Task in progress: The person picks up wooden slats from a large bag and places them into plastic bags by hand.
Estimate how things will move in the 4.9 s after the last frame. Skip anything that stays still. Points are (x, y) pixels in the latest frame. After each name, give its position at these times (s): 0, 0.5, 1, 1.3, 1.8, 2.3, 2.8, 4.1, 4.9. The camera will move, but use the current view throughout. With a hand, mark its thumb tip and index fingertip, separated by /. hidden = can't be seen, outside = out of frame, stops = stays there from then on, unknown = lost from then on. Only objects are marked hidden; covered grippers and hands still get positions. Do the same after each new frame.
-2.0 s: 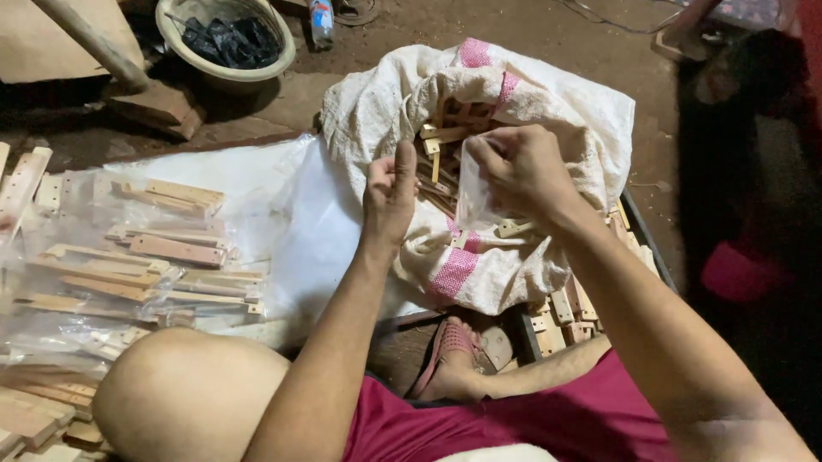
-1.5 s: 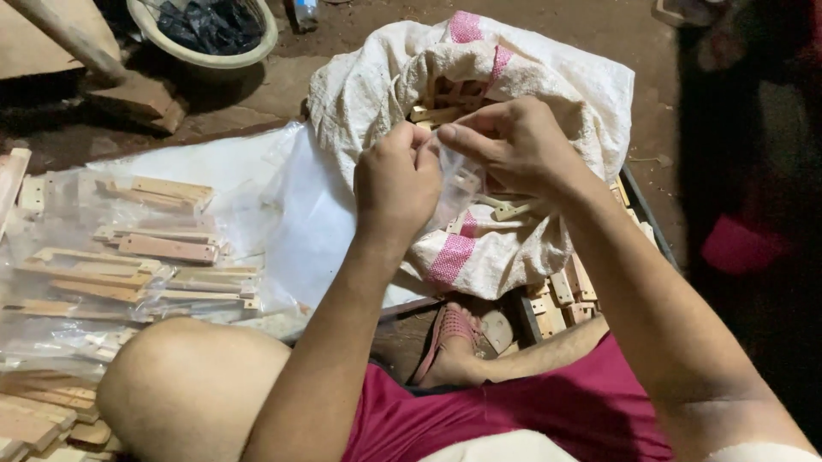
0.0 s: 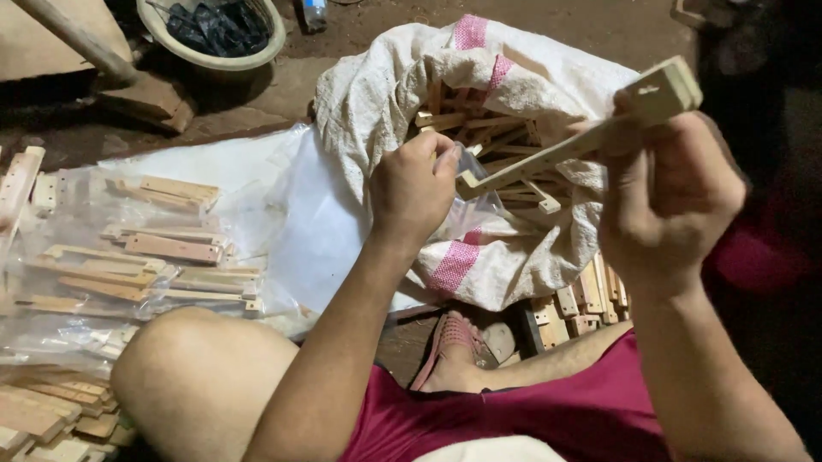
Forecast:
clear plastic bag: (467, 199) (467, 195) (471, 186) (460, 190) (466, 189) (466, 192) (466, 191) (396, 156) (357, 197)
long notched wooden slat: (578, 144) (474, 171) hidden hidden hidden hidden hidden hidden hidden
long notched wooden slat: hidden hidden hidden hidden (518, 176) (606, 133) (477, 178) hidden hidden
left hand: (450, 153)/(450, 159) (457, 153)/(460, 154) (454, 149)/(453, 152) (448, 149)/(446, 155) (455, 150)/(455, 155) (452, 148)/(451, 156) (469, 153)/(468, 158) (406, 159)/(402, 166) (278, 103)/(285, 103)
right hand: (621, 127)/(614, 114) (477, 182)/(484, 176) (517, 118)/(526, 131) (448, 245)/(459, 249) (541, 177)/(539, 182) (741, 99)/(731, 92) (462, 185)/(476, 181) (435, 50)/(426, 77) (387, 264)/(396, 258)

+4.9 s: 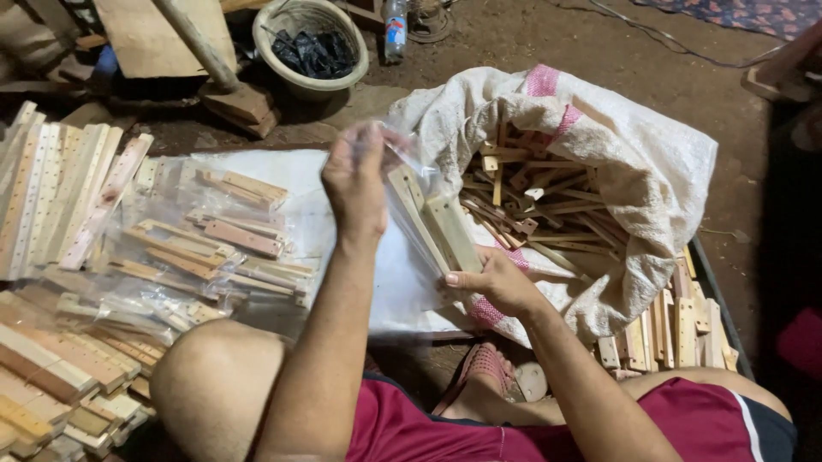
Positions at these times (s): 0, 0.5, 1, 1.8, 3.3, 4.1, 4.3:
clear plastic bag: (424, 212) (410, 215) (436, 189) (279, 239) (178, 295) stops
clear plastic bag: hidden hidden hidden hidden (370, 225) (461, 182) (510, 173)
left hand: (373, 124)/(377, 124) (363, 103)/(357, 98) (385, 128)/(330, 81) (286, 257)/(278, 263) (328, 215)/(320, 208) (454, 166)/(458, 176) (490, 161)/(493, 173)
right hand: (441, 278)/(449, 273) (451, 286)/(452, 277) (447, 258)/(454, 255) (311, 272)/(315, 251) (393, 208)/(393, 205) (505, 240)/(505, 245) (523, 221)/(548, 170)

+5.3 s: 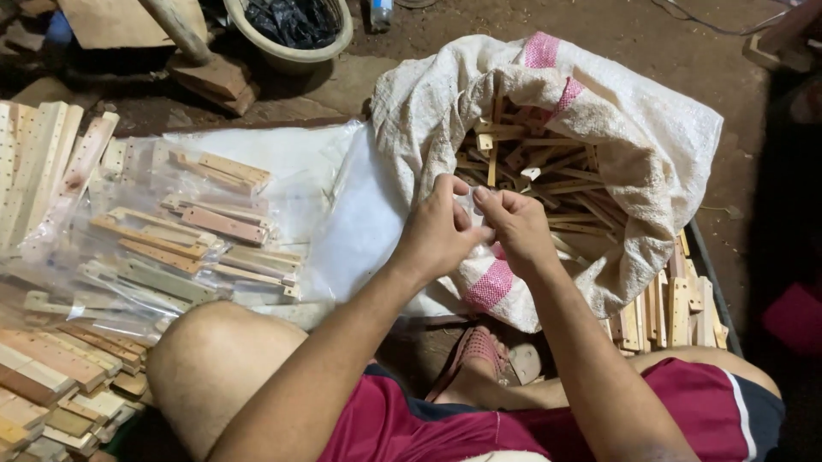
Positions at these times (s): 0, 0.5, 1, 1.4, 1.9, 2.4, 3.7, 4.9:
clear plastic bag: (470, 218) (470, 226) (472, 239) (491, 234) (522, 239) (557, 236) (595, 246) (623, 262)
left hand: (486, 235)/(464, 194) (488, 221)/(465, 201) (487, 215)/(464, 187) (520, 207)/(488, 188) (537, 211)/(518, 188) (554, 207)/(546, 209) (602, 207)/(594, 210) (623, 236)/(618, 233)
right hand: (479, 189)/(487, 214) (476, 206)/(489, 198) (469, 202)/(480, 194) (488, 194)/(500, 184) (531, 195)/(542, 188) (585, 194)/(586, 189) (682, 201)/(700, 171) (660, 305)/(680, 315)

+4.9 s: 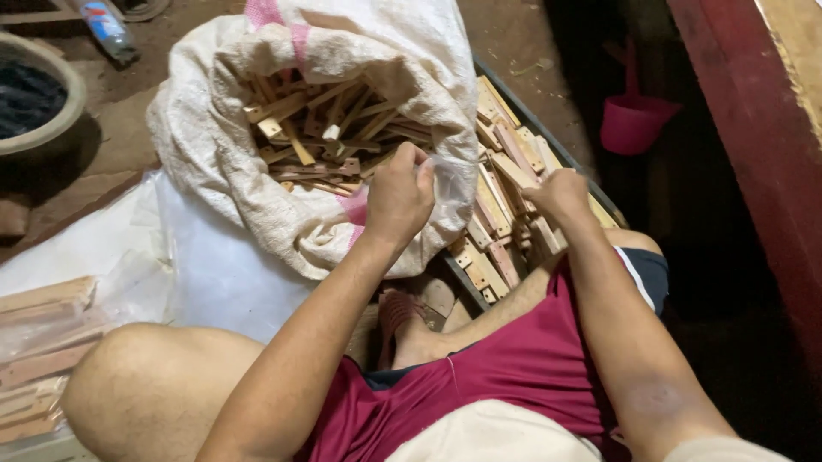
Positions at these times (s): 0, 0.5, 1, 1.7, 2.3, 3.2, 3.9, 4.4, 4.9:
clear plastic bag: (447, 193) (385, 189) (332, 199) (279, 204) (207, 244) (208, 235) (209, 237) (230, 232) (241, 226)
short flat wooden slat: (516, 176) (416, 149) (336, 178) hidden hidden hidden hidden hidden hidden
long notched wooden slat: hidden hidden hidden hidden hidden hidden hidden (357, 84) (225, 144)
left hand: (432, 169)/(430, 167) (367, 151)/(364, 161) (307, 161)/(310, 165) (258, 200)/(227, 177) (147, 226)/(160, 223) (156, 224)/(169, 221) (161, 225)/(175, 219) (185, 214)/(194, 211) (199, 188)/(203, 194)
right hand: (522, 196)/(543, 196) (459, 126)/(452, 100) (345, 191)/(340, 189) (309, 185)/(320, 176) (346, 153)/(361, 143) (411, 60)/(406, 48) (355, 76)/(364, 77) (338, 35)/(353, 40) (261, 62)/(260, 41)

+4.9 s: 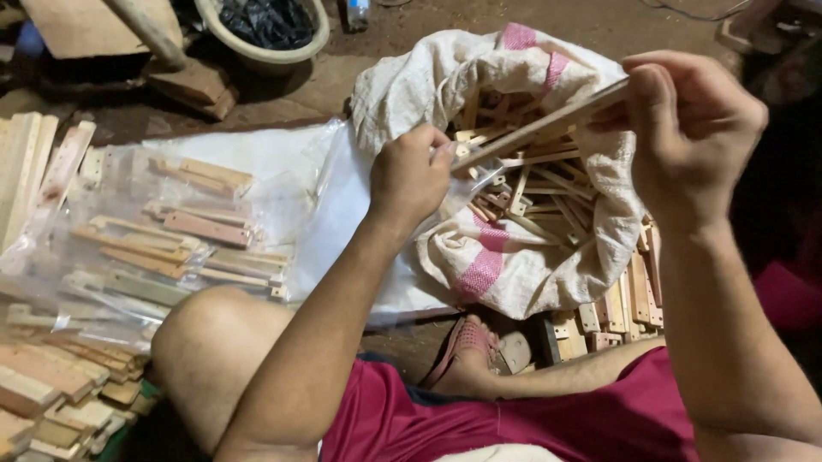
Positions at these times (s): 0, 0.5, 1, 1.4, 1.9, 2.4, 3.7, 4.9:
clear plastic bag: (456, 193) (458, 184) (446, 189) (448, 192) (452, 185) (452, 186) (443, 184) (461, 112)
long notched wooden slat: (542, 126) (477, 139) (461, 176) (461, 179) hidden hidden hidden hidden
long notched wooden slat: (520, 189) (520, 189) (520, 189) (520, 189) (520, 189) (520, 184) (455, 162) hidden
left hand: (447, 151)/(446, 156) (442, 155)/(443, 156) (447, 156)/(450, 156) (452, 162)/(454, 161) (434, 167)/(434, 168) (439, 169)/(439, 166) (443, 153)/(447, 153) (457, 181)/(450, 166)
right hand: (633, 83)/(625, 70) (498, 119)/(508, 110) (457, 181)/(460, 174) (454, 184)/(454, 186) (528, 140)/(531, 147) (505, 205)/(513, 210) (443, 173)/(453, 179) (462, 120)/(462, 139)

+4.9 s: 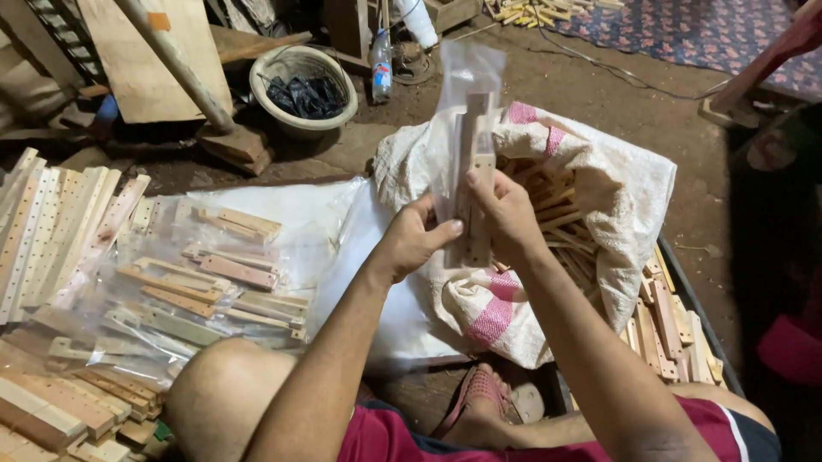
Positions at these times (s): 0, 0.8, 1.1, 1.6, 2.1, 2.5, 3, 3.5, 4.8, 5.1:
clear plastic bag: (469, 167) (445, 224) (437, 246) (428, 248) (419, 240) (387, 235) (278, 273) (144, 327) (213, 308) hidden
large white sack with pink stripe: (529, 228) (529, 228) (529, 228) (529, 228) (529, 228) (529, 228) (529, 228) (529, 228) (540, 215) (539, 216)
left hand: (465, 227)/(460, 214) (443, 189)/(432, 174) (436, 199)/(433, 195) (429, 188)/(427, 184) (413, 168)/(416, 172) (400, 235)/(393, 228) (308, 269)/(296, 262) (154, 316)/(120, 343) (509, 202)/(494, 177) (554, 184)/(561, 150)
right hand: (470, 174)/(470, 190) (444, 235)/(445, 228) (436, 247)/(437, 245) (447, 249)/(444, 261) (427, 300)/(436, 289) (407, 301)/(408, 289) (311, 307)/(315, 298) (210, 326)/(222, 311) (588, 208)/(614, 178) (607, 192)/(602, 202)

